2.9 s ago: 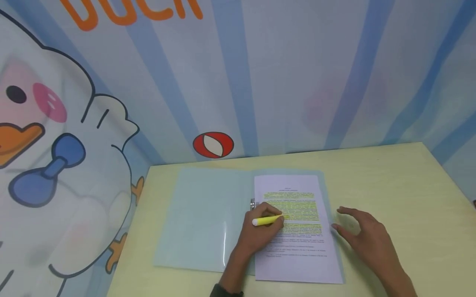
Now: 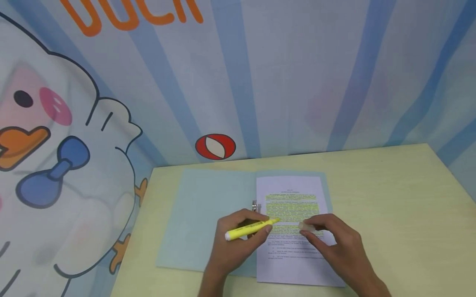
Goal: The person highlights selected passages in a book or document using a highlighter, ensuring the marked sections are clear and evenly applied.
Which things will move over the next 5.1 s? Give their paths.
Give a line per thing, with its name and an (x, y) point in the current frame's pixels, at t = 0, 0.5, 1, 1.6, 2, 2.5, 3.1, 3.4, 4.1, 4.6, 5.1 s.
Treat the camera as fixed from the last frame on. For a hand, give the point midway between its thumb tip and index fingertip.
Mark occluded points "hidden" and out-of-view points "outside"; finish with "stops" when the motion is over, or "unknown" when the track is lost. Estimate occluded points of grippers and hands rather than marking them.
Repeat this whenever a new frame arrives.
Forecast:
yellow highlighter: (251, 229) (257, 233) (260, 234) (263, 235) (264, 237) (264, 238) (270, 234) (270, 244) (272, 263) (272, 260) (269, 255)
clear highlighter cap: (306, 227) (299, 227) (296, 228) (294, 230) (293, 233) (293, 235) (301, 239) (299, 248) (291, 269) (290, 266) (287, 260)
left hand: (265, 220) (270, 224) (273, 225) (276, 228) (277, 230) (276, 229) (251, 213) (254, 225) (260, 246) (259, 244) (256, 238)
right hand: (299, 224) (292, 224) (289, 224) (285, 227) (284, 229) (284, 231) (292, 236) (291, 242) (284, 260) (283, 258) (280, 254)

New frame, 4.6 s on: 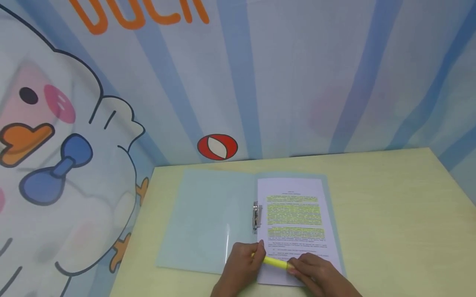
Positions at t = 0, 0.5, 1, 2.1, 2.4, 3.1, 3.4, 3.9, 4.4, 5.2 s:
yellow highlighter: (273, 262) (270, 256) (269, 252) (307, 220) (318, 216) (341, 209) (350, 209) (358, 213) stops
clear highlighter cap: (291, 267) (288, 261) (289, 256) (329, 234) (338, 231) (358, 226) (365, 227) (370, 230) (368, 230) (364, 233)
left hand: (260, 245) (257, 239) (256, 236) (240, 225) (236, 224) (223, 220) (219, 219) (214, 219) (214, 220) (209, 221)
right hand: (285, 259) (281, 255) (282, 248) (321, 229) (331, 226) (350, 220) (355, 220) (362, 221) (362, 223) (358, 227)

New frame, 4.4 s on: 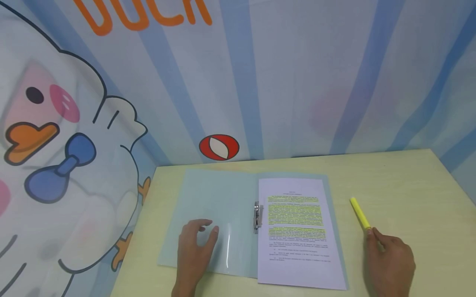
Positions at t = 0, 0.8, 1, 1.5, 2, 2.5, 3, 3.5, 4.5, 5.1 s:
left hand: (215, 220) (210, 221) (206, 222) (196, 223) (189, 226) (189, 228) (186, 230) (184, 230) (181, 227) (177, 222)
right hand: (363, 224) (359, 227) (358, 227) (359, 227) (358, 226) (346, 220) (318, 230) (315, 234) unknown

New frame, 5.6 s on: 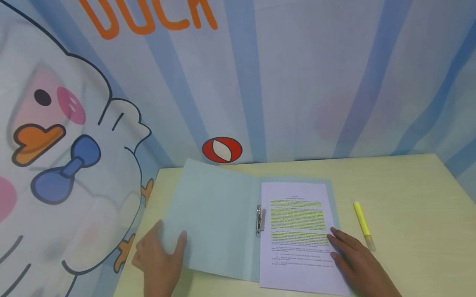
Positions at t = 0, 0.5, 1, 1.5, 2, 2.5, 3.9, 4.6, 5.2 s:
light blue folder: (254, 226) (255, 225) (257, 225) (261, 223) (265, 223) (272, 223) (288, 224) (292, 224) (293, 224)
left hand: (177, 221) (176, 216) (176, 215) (183, 214) (194, 213) (210, 214) (244, 222) (256, 226) (263, 229)

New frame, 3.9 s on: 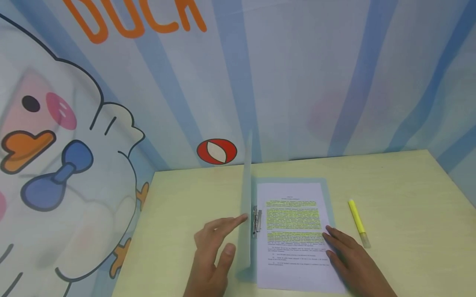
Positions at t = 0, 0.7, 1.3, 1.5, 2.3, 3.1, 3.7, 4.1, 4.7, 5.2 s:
light blue folder: (283, 224) (286, 224) (288, 224) (288, 224) (290, 225) (292, 224) stops
left hand: (238, 224) (250, 227) (258, 230) (260, 231) (262, 233) (265, 236) (264, 236) (266, 237) (270, 241) (269, 240)
right hand: (317, 236) (317, 236) (317, 236) (318, 235) (319, 234) (321, 230) (333, 222) (322, 226) (309, 234) (308, 237)

